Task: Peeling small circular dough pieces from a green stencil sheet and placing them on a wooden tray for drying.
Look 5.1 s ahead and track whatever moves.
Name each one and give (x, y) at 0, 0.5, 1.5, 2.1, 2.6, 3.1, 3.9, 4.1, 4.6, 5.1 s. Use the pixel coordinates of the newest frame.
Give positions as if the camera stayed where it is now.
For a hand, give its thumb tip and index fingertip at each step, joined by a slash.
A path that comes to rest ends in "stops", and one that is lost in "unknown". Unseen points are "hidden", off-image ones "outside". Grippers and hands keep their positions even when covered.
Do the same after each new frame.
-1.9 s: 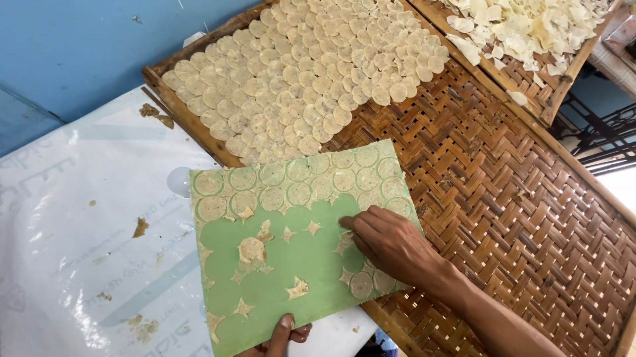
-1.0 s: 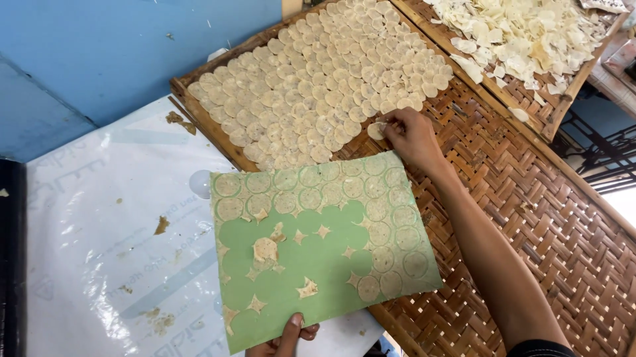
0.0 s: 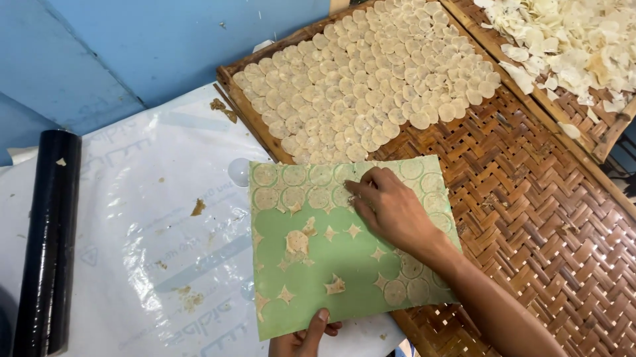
round dough piece: (342, 196) (346, 196) (402, 153) (410, 132) (382, 138) (382, 138) (382, 138) (382, 138) (382, 138) hidden
round dough piece: (265, 198) (265, 198) (265, 198) (265, 198) (265, 198) (265, 198) (263, 201) (264, 202) (269, 205) (386, 163)
right hand: (356, 200)/(349, 184) (352, 205)/(349, 192) (406, 153)/(407, 147) (416, 130)/(421, 114) (406, 130)/(415, 107) (273, 209)/(264, 190) (269, 208)/(265, 185) (269, 207)/(268, 198) (279, 211)/(271, 202) (394, 162)/(392, 159)

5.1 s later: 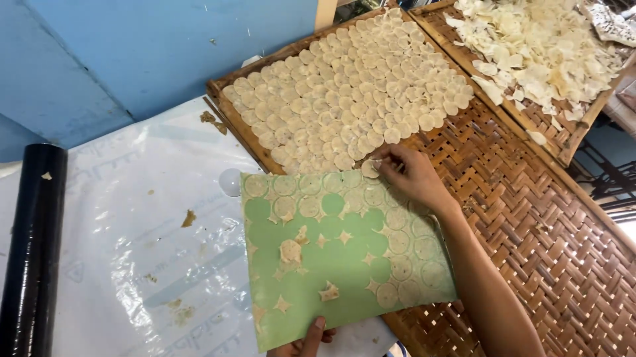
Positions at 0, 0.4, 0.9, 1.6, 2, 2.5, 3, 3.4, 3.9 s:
round dough piece: (371, 169) (384, 148) (385, 144) (350, 154) stops
small dough scrap: (287, 216) (287, 216) (287, 216) (287, 216) (289, 217) (318, 226) (327, 235) (329, 240) hidden
left hand: (318, 327)/(301, 301) (319, 324)/(308, 303) (319, 325)/(307, 301) (319, 327)/(304, 302) (319, 327)/(305, 301) (319, 327)/(309, 303) (319, 327)/(313, 308) stops
right hand: (378, 167)/(376, 164) (393, 149)/(395, 142) (394, 145)/(396, 140) (294, 211)/(283, 201) (295, 218)/(282, 207) (321, 232)/(319, 224) (336, 242)/(330, 228) (335, 244)/(341, 234) (314, 227)/(300, 208)

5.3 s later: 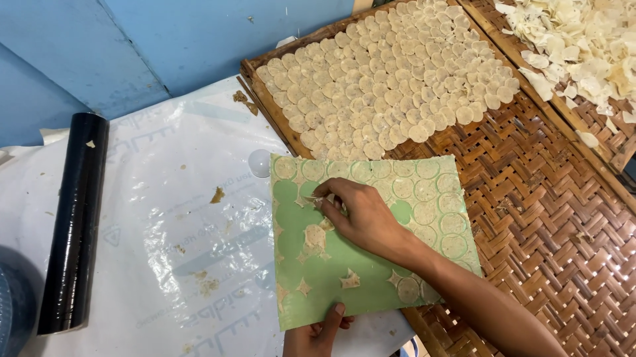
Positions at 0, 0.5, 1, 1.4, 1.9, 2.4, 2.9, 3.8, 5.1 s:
round dough piece: (314, 198) (392, 159) (415, 147) (415, 146) (420, 151) (413, 144) stops
left hand: (339, 311)/(331, 290) (335, 311)/(319, 284) (339, 313)/(326, 287) (340, 312)/(325, 285) (338, 311)/(324, 284) (339, 310)/(324, 284) (339, 310)/(324, 283) (339, 312)/(326, 286) (340, 309)/(334, 291)
right hand: (322, 205)/(319, 200) (401, 162)/(400, 156) (425, 149)/(428, 142) (424, 146)/(427, 143) (433, 152)/(433, 143) (425, 144)/(424, 139) (421, 143)/(420, 126) (338, 187)/(337, 181) (369, 210)/(358, 189)

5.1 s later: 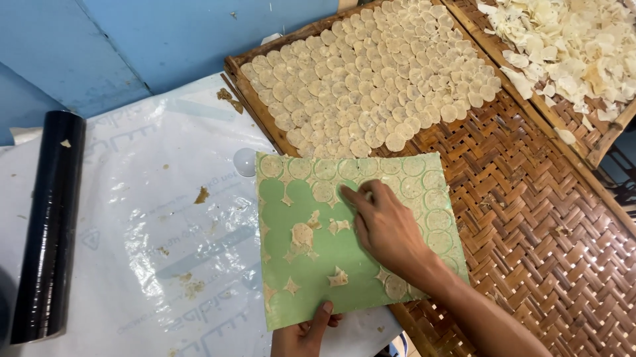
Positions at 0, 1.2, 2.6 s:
round dough piece: (324, 191) (323, 191) (382, 149)
right hand: (355, 208)/(345, 187) (332, 198)/(329, 190) (391, 148)/(393, 141)

